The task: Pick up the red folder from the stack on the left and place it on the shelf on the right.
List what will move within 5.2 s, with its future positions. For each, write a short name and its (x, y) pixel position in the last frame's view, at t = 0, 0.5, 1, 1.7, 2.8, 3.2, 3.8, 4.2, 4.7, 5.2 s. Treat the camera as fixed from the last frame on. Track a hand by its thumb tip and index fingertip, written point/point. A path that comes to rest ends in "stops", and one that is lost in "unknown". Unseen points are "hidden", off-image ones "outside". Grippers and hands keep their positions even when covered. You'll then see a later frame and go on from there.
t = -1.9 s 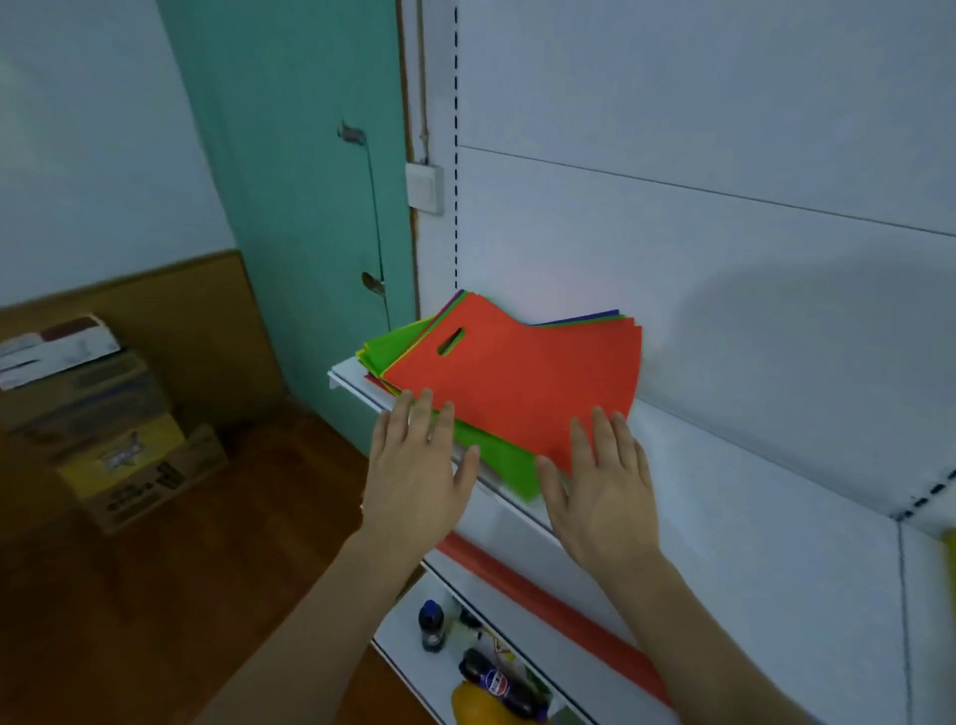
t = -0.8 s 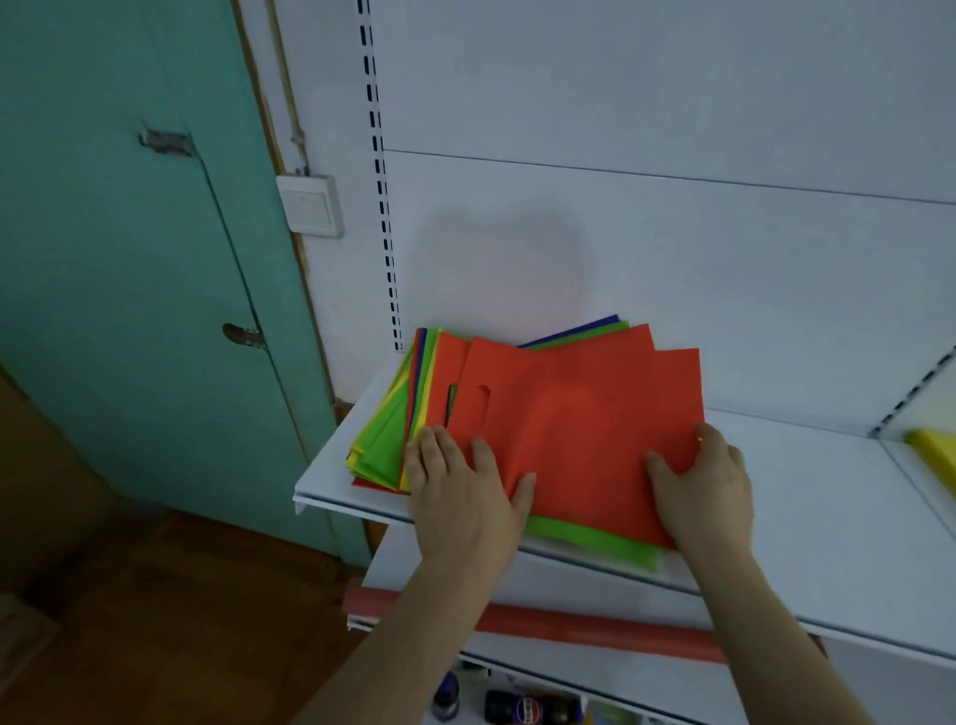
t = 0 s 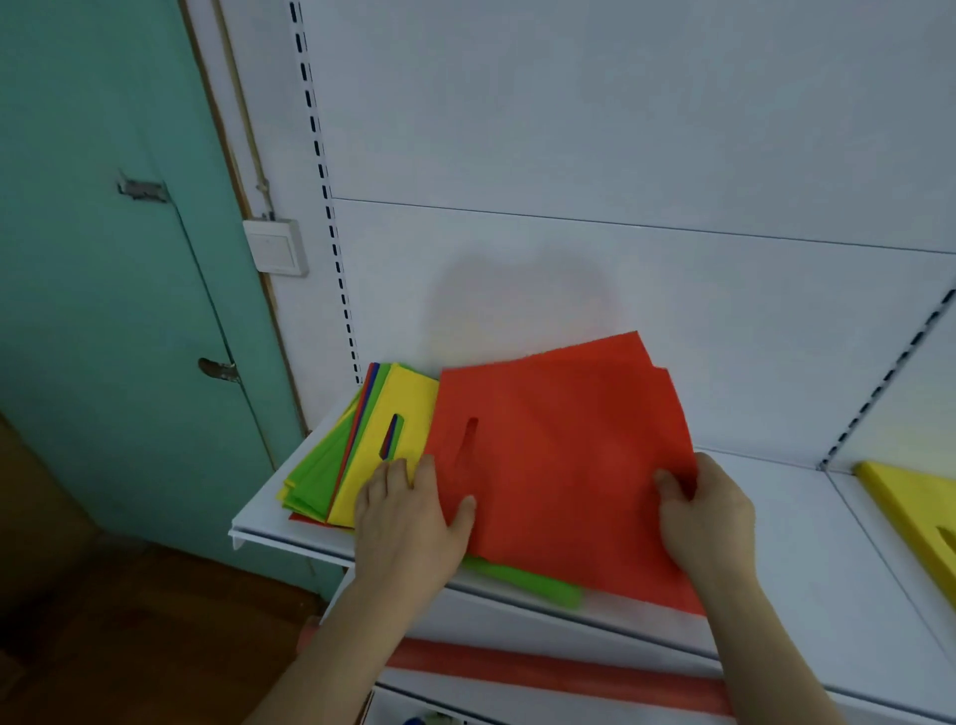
red flat bags with cut-out handles (folder): (560, 466) (565, 384) (606, 422) outside hidden hidden outside outside outside outside
left hand: (474, 493)/(429, 459) (423, 392)/(431, 380) (461, 410)/(476, 397) outside unknown
right hand: (664, 481)/(671, 488) (679, 436)/(688, 450) (761, 517)/(825, 478) unknown

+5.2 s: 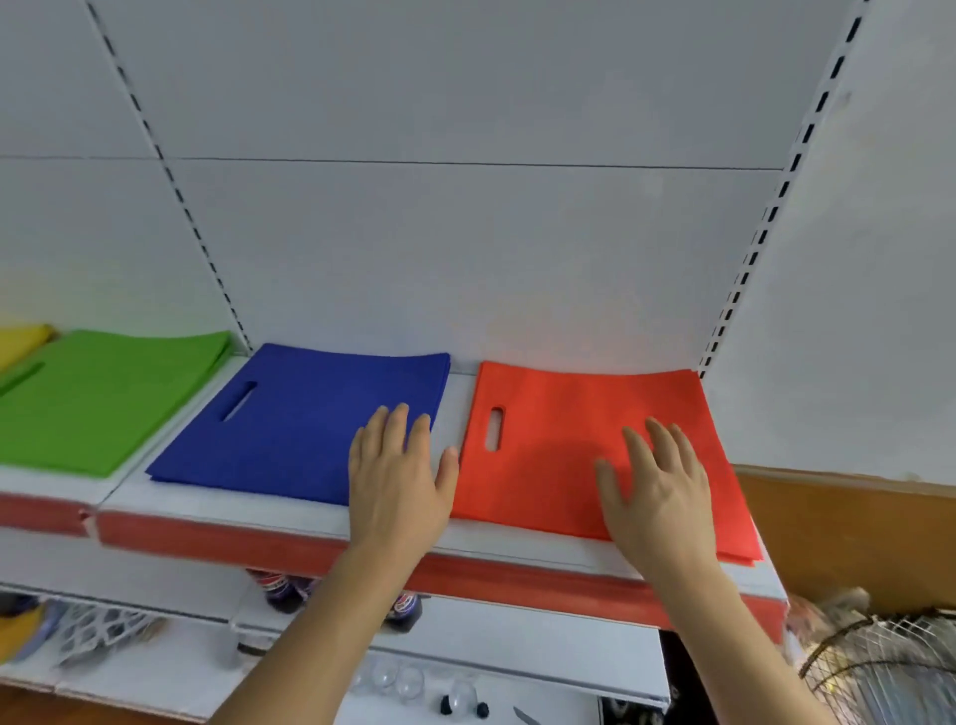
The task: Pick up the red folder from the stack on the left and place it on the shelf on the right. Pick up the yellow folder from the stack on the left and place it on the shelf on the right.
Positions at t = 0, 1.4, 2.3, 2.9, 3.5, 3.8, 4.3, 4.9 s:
left hand: (446, 455)/(417, 427) outside outside outside outside outside outside outside
right hand: (608, 470)/(633, 444) outside outside outside outside outside outside outside

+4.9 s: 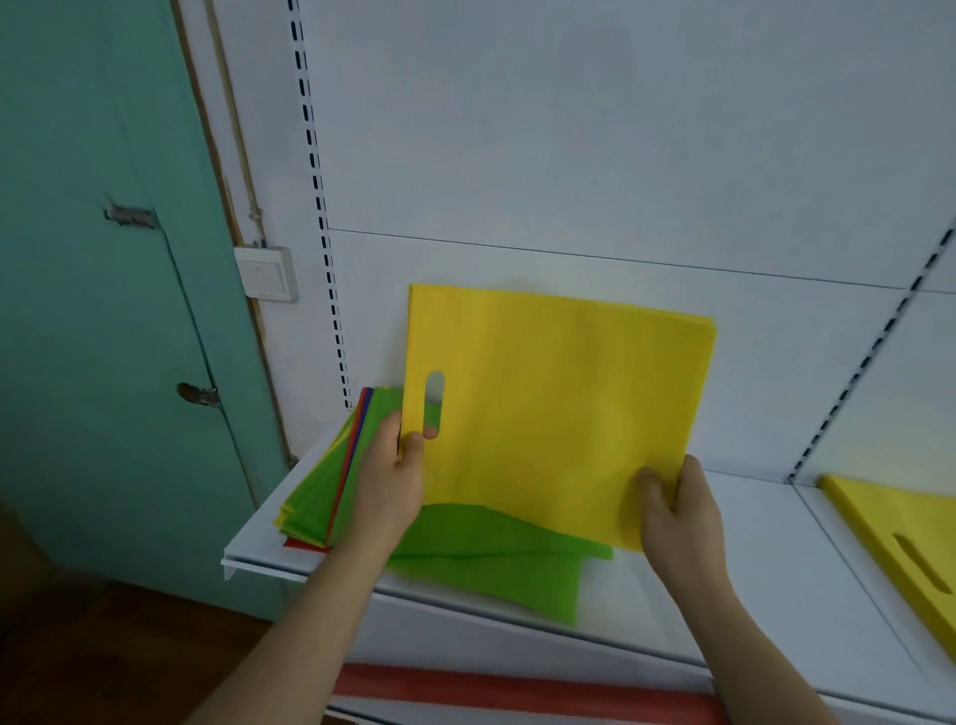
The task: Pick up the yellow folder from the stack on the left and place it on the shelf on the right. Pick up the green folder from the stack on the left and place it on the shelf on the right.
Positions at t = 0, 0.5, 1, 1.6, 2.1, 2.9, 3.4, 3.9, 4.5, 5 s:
yellow flat bags with cut-out handles (folder): (550, 413) (669, 477) outside outside (930, 577) (883, 563) (900, 541) stops
green flat bags with cut-out handles (folder): (478, 526) (478, 526) (478, 526) (478, 526) (478, 526) (478, 526) (478, 526) (478, 526) (478, 526) (510, 469)
left hand: (417, 433)/(435, 428) (528, 457)/(516, 422) (855, 589)/(878, 550) (941, 604)/(937, 563) (906, 589)/(875, 551) (938, 601)/(883, 550) (898, 628)/(819, 576) (615, 671)/(547, 617) (440, 524)/(389, 495) (456, 515)/(414, 493)
right hand: (649, 477)/(654, 487) (832, 577)/(859, 574) outside outside outside outside outside (762, 687)/(743, 613) (534, 512)/(537, 476) (550, 501)/(563, 490)

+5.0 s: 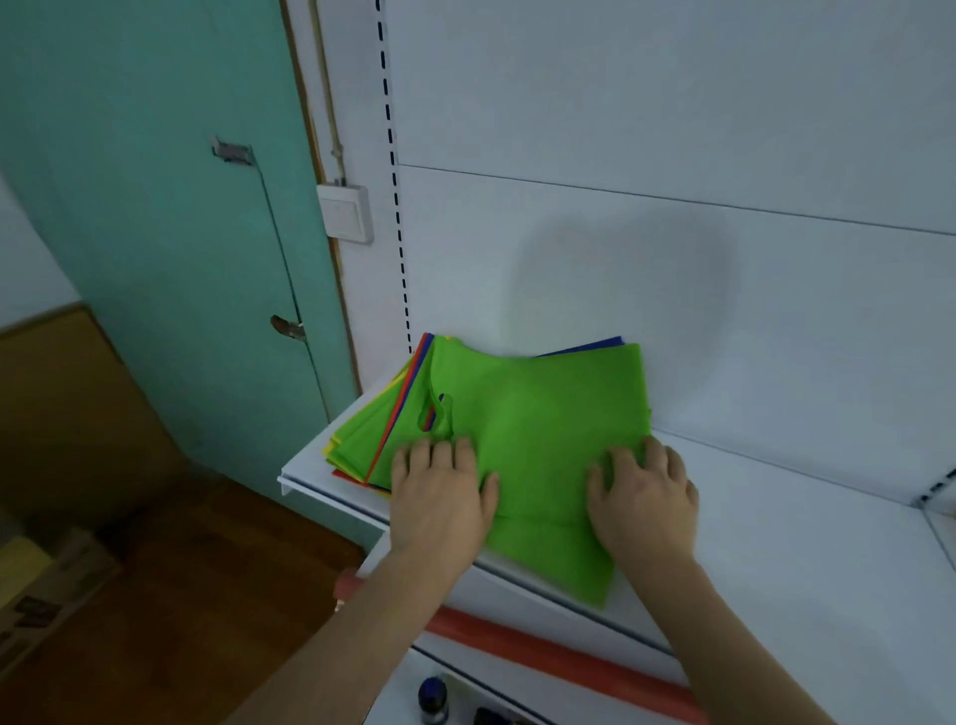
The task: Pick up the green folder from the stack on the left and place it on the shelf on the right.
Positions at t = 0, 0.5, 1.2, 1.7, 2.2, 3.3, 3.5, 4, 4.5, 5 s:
green flat bags with cut-out handles (folder): (530, 433) (550, 450) (604, 407) (599, 366) (713, 432) hidden hidden outside outside outside
left hand: (496, 474)/(459, 446) (504, 487)/(488, 444) (487, 415)/(468, 400) (459, 387)/(477, 382) (549, 410)/(544, 371) outside outside outside outside outside
right hand: (601, 477)/(619, 468) (644, 491)/(671, 468) (755, 454)/(760, 438) (702, 472)/(703, 474) (921, 595)/outside unknown

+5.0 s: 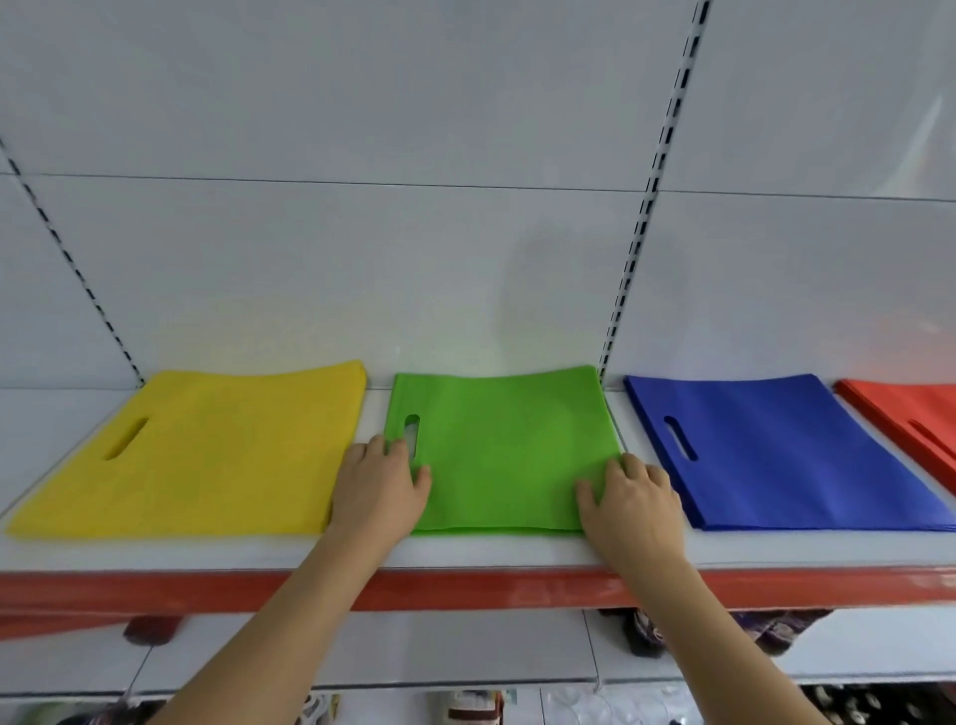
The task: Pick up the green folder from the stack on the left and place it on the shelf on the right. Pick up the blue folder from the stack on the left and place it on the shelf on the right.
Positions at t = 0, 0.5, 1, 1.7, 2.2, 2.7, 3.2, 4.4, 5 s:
left hand: (425, 467)/(401, 452) (377, 489)/(345, 452) (14, 590)/outside outside outside outside outside outside outside
right hand: (586, 485)/(608, 489) (502, 483)/(528, 447) (169, 575)/(233, 512) outside outside outside outside outside outside

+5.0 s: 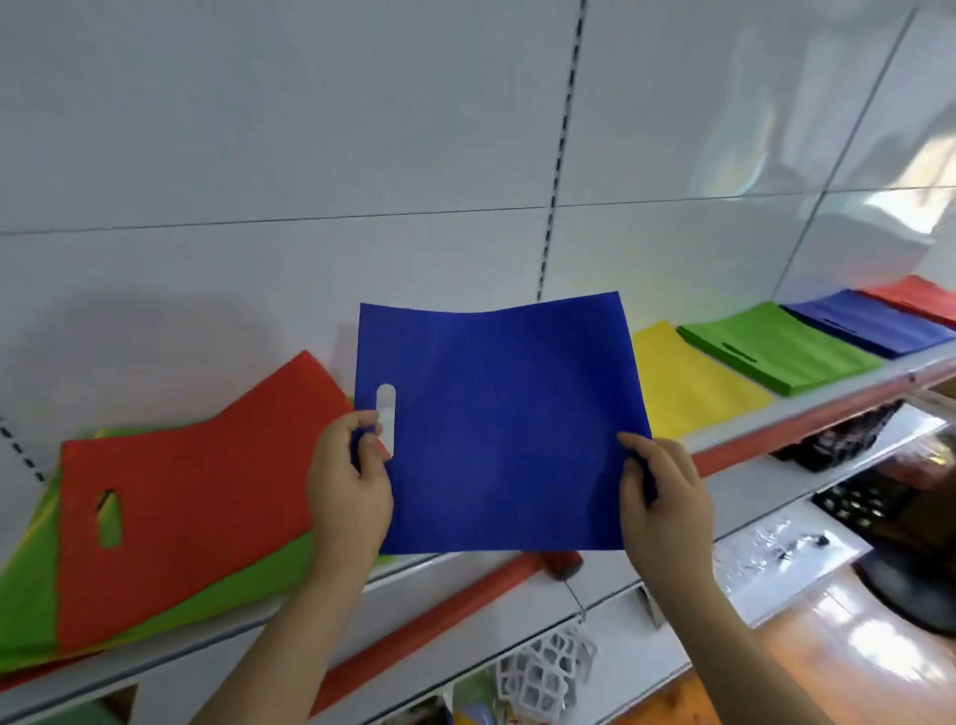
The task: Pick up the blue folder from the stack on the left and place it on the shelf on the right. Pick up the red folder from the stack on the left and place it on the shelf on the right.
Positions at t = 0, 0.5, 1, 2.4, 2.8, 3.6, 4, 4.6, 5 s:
blue flat bags with cut-out handles (folder): (500, 429) (877, 485) outside (864, 326) (834, 335) (826, 330) (826, 330) hidden hidden
left hand: (365, 445)/(376, 425) (724, 439)/(750, 404) (904, 414)/(925, 388) (826, 326)/(812, 316) (820, 335)/(798, 337) (843, 330)/(812, 325) (858, 377)/(825, 374) (800, 492)/(759, 510) (657, 536)/(605, 564)
right hand: (639, 474)/(624, 444) outside outside (943, 317)/(926, 305) (888, 323)/(877, 315) (884, 321)/(854, 307) (867, 363)/(824, 345) (780, 453)/(717, 428) (635, 479)/(570, 448)

